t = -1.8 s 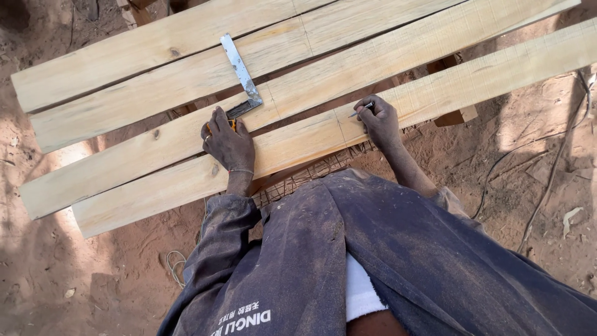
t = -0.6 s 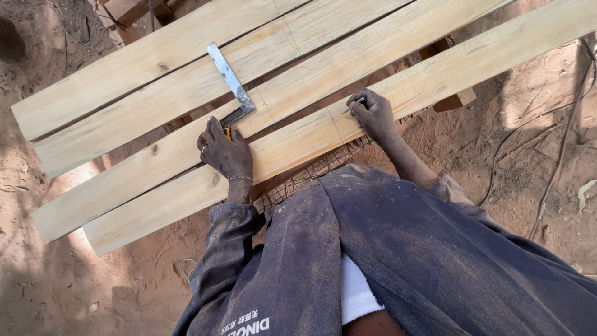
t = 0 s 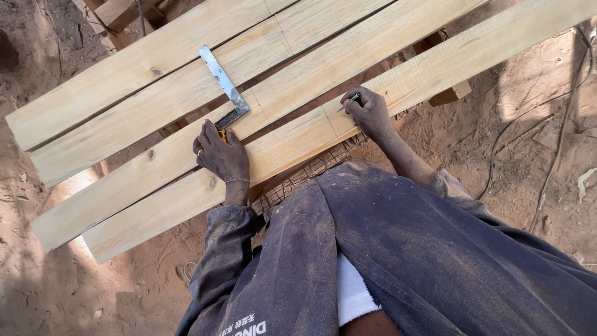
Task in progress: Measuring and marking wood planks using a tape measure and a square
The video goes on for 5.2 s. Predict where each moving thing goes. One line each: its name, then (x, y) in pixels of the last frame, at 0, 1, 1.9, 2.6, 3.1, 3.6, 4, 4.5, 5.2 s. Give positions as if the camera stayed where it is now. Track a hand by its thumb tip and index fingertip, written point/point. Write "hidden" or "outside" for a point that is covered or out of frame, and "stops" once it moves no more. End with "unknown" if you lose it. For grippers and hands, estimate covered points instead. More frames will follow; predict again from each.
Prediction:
pen: (349, 102) (350, 101) (414, 66) (433, 37) (411, 38) (411, 38) (411, 39) (414, 41) (415, 43)
left hand: (231, 132)/(207, 121) (231, 131)/(207, 120) (228, 128)/(208, 120) (229, 128)/(209, 120) (227, 130)/(208, 122) (229, 131)/(211, 122) (228, 131)/(211, 123) (229, 131)/(208, 123) (240, 142)/(197, 139)
right hand: (348, 102)/(344, 101) (348, 102)/(344, 100) (406, 71)/(404, 50) (428, 54)/(428, 25) (398, 59)/(401, 32) (400, 61)/(402, 32) (400, 58)/(402, 32) (408, 54)/(402, 35) (408, 56)/(402, 37)

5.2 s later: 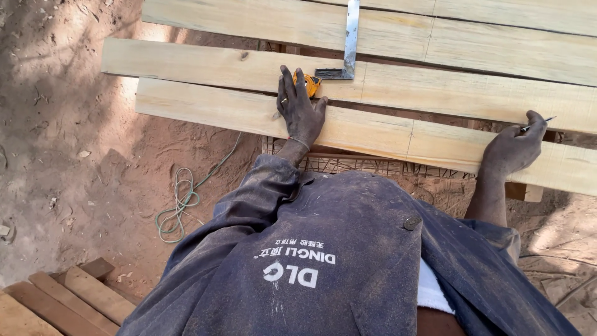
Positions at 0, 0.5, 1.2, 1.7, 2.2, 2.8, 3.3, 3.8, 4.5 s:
left hand: (325, 98)/(298, 69) (381, 115)/(380, 87) (382, 112)/(380, 91) (381, 111)/(380, 91) (380, 112)/(379, 93) (380, 110)/(379, 89) (384, 111)/(368, 71) (380, 109)/(368, 74) (379, 109)/(373, 81)

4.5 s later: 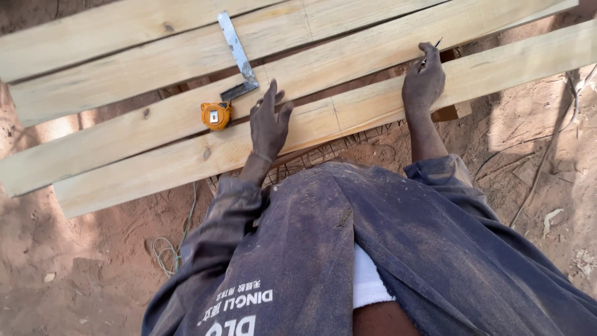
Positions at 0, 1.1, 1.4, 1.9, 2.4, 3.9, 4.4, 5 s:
pen: (430, 54) outside outside (421, 52) (422, 80) (422, 80) (422, 74) (356, 60)
left hand: (291, 105)/(275, 81) (295, 125)/(273, 104) (295, 124)/(275, 104) (292, 123)/(277, 105) (289, 123)/(277, 105) (273, 107)/(260, 96) (274, 55)/(259, 32) (306, 85)/(281, 64)
right hand: (421, 60)/(422, 44) outside (396, 14)/outside (411, 57)/(406, 58) (424, 94)/(408, 84) (418, 93)/(409, 81) (415, 93)/(407, 80) (351, 70)/(341, 52)

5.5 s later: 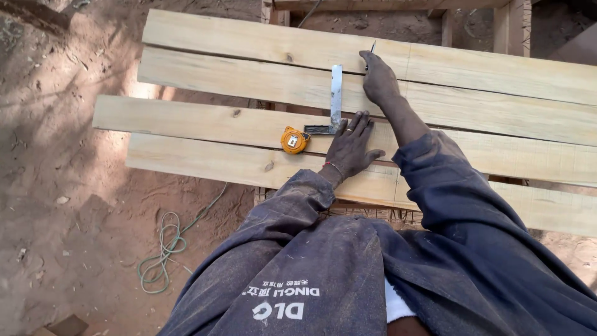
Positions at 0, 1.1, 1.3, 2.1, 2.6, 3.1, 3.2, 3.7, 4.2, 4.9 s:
pen: (370, 53) (372, 85) (356, 99) (322, 170) (314, 169) (323, 167) (345, 171) (506, 203) (498, 196) (476, 127)
left hand: (384, 151)/(372, 120) (382, 151)/(373, 126) (383, 159)/(378, 147) (392, 190)/(386, 185) (387, 184)/(388, 170) (383, 180)/(384, 156) (383, 178)/(384, 153) (388, 177)/(384, 151) stops
right hand: (373, 72)/(361, 52) (380, 99)/(361, 90) (366, 110)/(347, 103) (331, 171)/(314, 171) (337, 167)/(375, 155) (339, 181)/(343, 163) (342, 192)/(336, 177) (492, 209)/(494, 196) (488, 201)/(486, 189) (472, 133)/(467, 125)

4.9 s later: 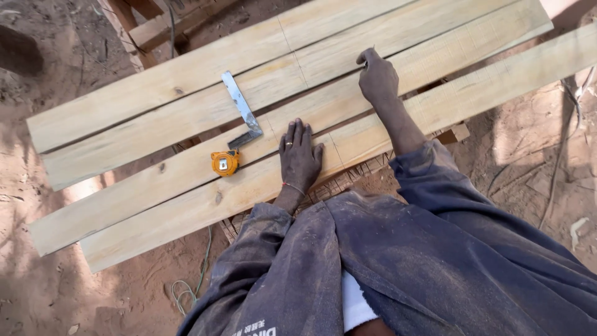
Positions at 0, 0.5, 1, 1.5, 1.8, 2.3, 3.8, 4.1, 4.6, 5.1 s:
pen: (368, 60) (342, 20) (338, 25) (345, 22) (349, 18) (349, 15) (371, 81) (374, 83) stops
left hand: (321, 144)/(307, 124) (321, 145)/(307, 125) (320, 145)/(307, 124) (321, 145)/(307, 123) (320, 145)/(307, 124) (320, 144)/(307, 123) (322, 144)/(308, 124) (322, 145)/(308, 124) (318, 143)/(302, 121) (313, 117)/(289, 94)
right hand: (369, 67)/(361, 62) (345, 36)/(333, 25) (331, 2)/(330, 6) (345, 3)/(339, 8) outside/(342, 5) outside/(344, 2) (367, 84)/(363, 74) (370, 85)/(366, 73) stops

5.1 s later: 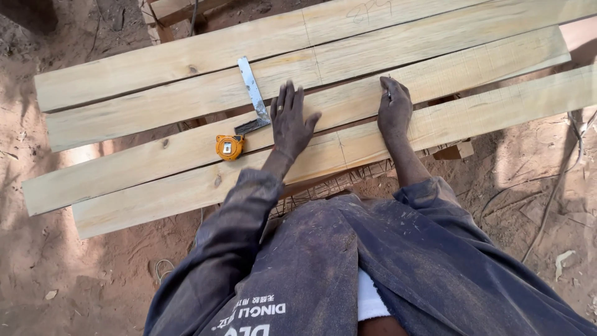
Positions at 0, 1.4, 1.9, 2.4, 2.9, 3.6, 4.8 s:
left hand: (322, 114)/(301, 88) (270, 125)/(246, 106) (254, 131)/(240, 121) (250, 135)/(237, 127) (253, 133)/(233, 127) (242, 129)/(222, 126) (237, 129)/(221, 125)

